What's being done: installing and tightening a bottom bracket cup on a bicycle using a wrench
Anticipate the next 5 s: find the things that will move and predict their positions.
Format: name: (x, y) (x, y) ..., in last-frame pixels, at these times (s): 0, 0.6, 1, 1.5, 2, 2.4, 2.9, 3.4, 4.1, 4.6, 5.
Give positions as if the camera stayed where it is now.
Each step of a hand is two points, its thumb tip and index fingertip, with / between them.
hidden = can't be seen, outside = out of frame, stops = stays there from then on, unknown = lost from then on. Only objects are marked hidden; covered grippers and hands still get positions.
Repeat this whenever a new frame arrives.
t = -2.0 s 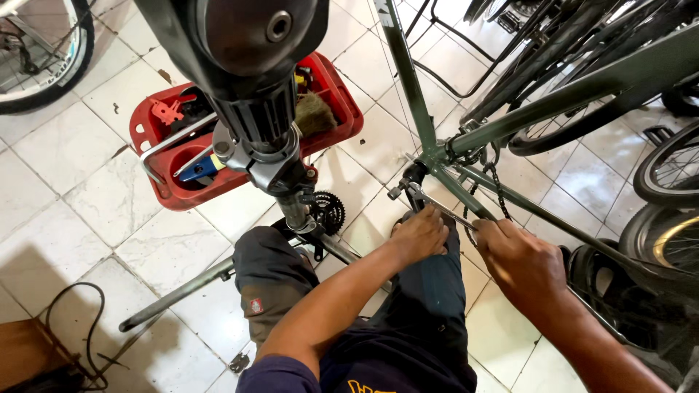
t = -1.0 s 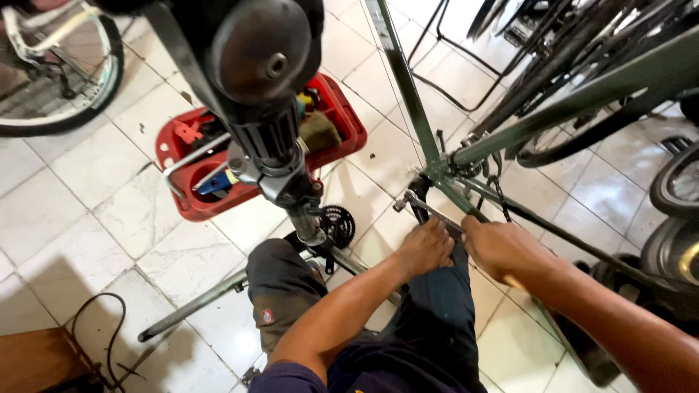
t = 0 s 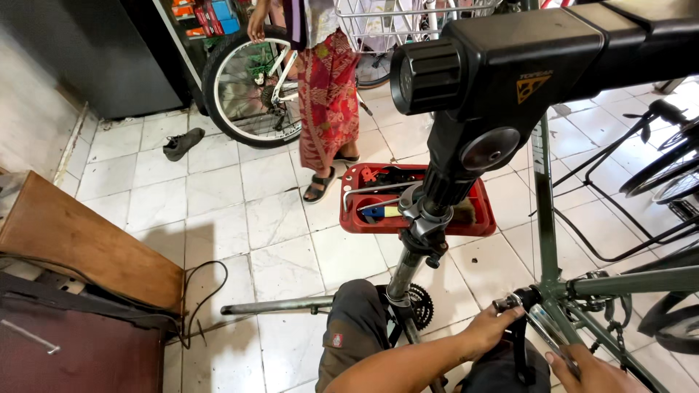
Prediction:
left hand: (521, 309)/(514, 313) (519, 311)/(516, 333) (527, 310)/(527, 321) (504, 330)/(521, 340) (512, 295)/(510, 294) (511, 295)/(509, 296) (512, 294)/(508, 296) (513, 293)/(509, 295) (509, 293)/(507, 297) (537, 325)/(544, 335) (521, 331)/(539, 355)
right hand: (546, 350)/(559, 352) (546, 355)/(561, 362) (550, 364)/(560, 353) (577, 361)/(571, 360) (579, 366)/(572, 365) (576, 362)/(570, 356) (572, 363)/(568, 360) (564, 352)/(567, 354) (559, 353)/(560, 353) (566, 375)/(567, 385) (567, 372)/(560, 379)

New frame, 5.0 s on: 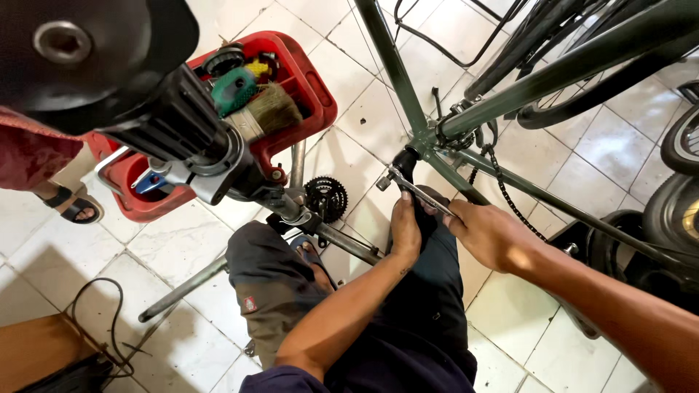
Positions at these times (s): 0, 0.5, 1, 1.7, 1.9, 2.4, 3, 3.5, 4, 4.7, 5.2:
left hand: (409, 190)/(430, 202) (411, 188)/(415, 186) (423, 182)/(418, 191) (408, 179)/(406, 194) (399, 182)/(418, 199) (396, 188)/(405, 196) (395, 189)/(401, 197) (397, 190)/(410, 196) (431, 190)/(424, 194) (427, 191)/(416, 199) (433, 195)/(418, 200)
right hand: (452, 219)/(450, 223) (447, 220)/(446, 220) (447, 224)/(451, 229) (449, 222)/(455, 229) (449, 221)/(456, 228) (445, 221)/(453, 234) (443, 223)/(450, 231) (439, 226)/(448, 238) (439, 224)/(449, 238) (437, 228)/(452, 249) (438, 228)/(452, 248)

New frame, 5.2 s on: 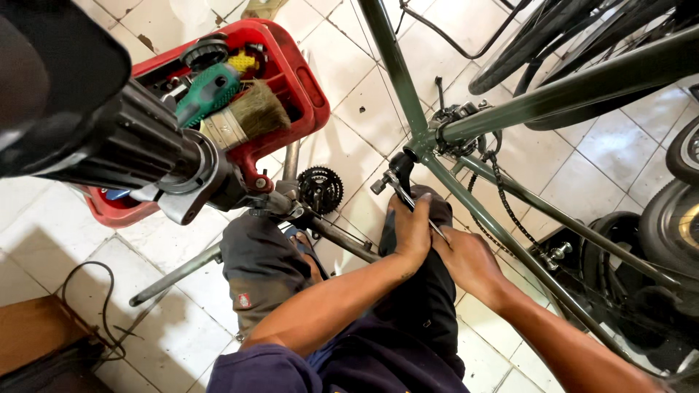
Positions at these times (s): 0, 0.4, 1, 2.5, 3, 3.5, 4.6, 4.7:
left hand: (429, 199)/(413, 202) (423, 193)/(412, 201) (422, 193)/(413, 201) (423, 191)/(418, 201) (426, 190)/(415, 200) (418, 189)/(413, 200) stops
right hand: (432, 235)/(445, 256) (434, 237)/(445, 257) (432, 234)/(445, 255) (439, 231)/(436, 235) (432, 231)/(440, 248) stops

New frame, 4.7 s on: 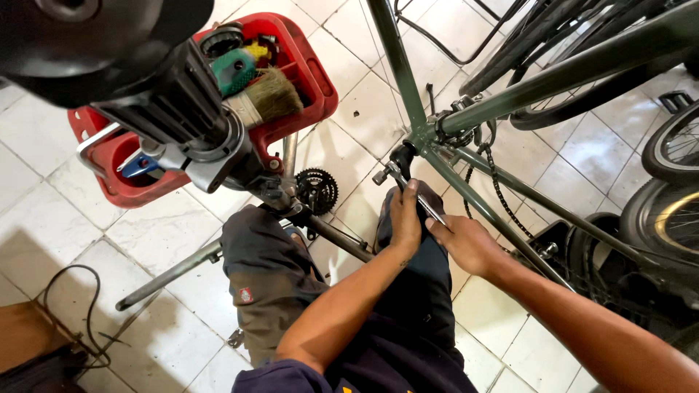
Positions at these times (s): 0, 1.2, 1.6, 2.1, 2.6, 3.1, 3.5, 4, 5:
silver open-end wrench: (423, 202) (418, 206) (422, 201) (455, 229) (423, 211) (421, 204) (418, 202) (420, 205) (417, 211)
black crank arm: (406, 183) (401, 191) (405, 183) (412, 197) (407, 191) (407, 192) (405, 189) (403, 187) (399, 193)
left hand: (415, 186)/(417, 196) (402, 183)/(411, 200) (416, 172)/(418, 176) (404, 197)/(410, 192) (399, 189)/(403, 182) (403, 191)/(409, 193) (427, 191)/(417, 194) (413, 192)/(416, 199) (405, 191)/(413, 203)
right hand: (435, 222)/(440, 244) (430, 229)/(443, 248) (433, 220)/(439, 242) (473, 259)/(466, 278) (443, 232)/(442, 238) (440, 223)/(441, 222) (435, 225)/(442, 235) (433, 224)/(444, 247) (436, 233)/(435, 244)

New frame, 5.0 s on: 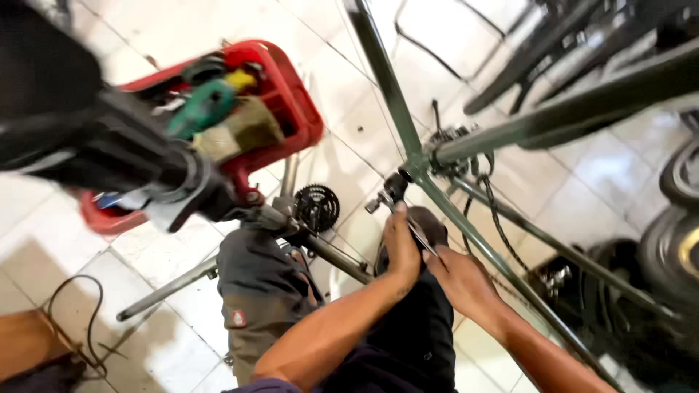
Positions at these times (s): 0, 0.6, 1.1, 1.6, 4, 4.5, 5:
silver open-end wrench: (414, 231) (430, 276) (450, 275) (449, 276) (447, 294) (451, 292) (456, 287)
black crank arm: (398, 211) (399, 210) (383, 189) (376, 182) (368, 228) (372, 175) (401, 211)
left hand: (403, 209)/(412, 220) (414, 238)/(406, 229) (385, 202)/(375, 195) (371, 190)/(356, 166) (365, 376)/(385, 364) (374, 206)/(365, 193) (373, 201)/(360, 214)
right hand: (433, 255)/(433, 266) (430, 304)/(445, 324) (442, 300)/(447, 317) (443, 300)/(444, 316) (440, 315)/(435, 326) (441, 316)/(435, 326) (444, 311)/(438, 317)

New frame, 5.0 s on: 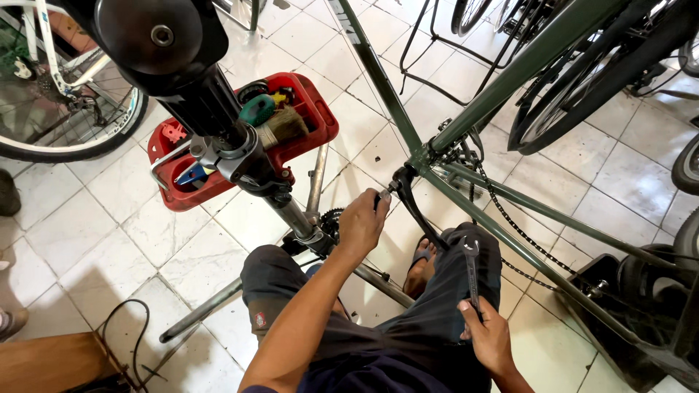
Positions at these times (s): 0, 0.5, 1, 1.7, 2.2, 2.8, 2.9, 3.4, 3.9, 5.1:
black crank arm: (413, 207) (379, 176) (394, 186) (395, 188) (396, 188) (395, 190) (394, 189) (394, 186) (396, 185) (385, 183)
left hand: (386, 197)/(376, 210) (388, 192)/(382, 204) (389, 195)/(379, 201) (386, 193)/(384, 206) (383, 189)/(388, 212) (385, 190)/(388, 202) (389, 194)/(385, 205) (387, 191)/(387, 204) (385, 190)/(386, 206) (390, 198)/(380, 196)

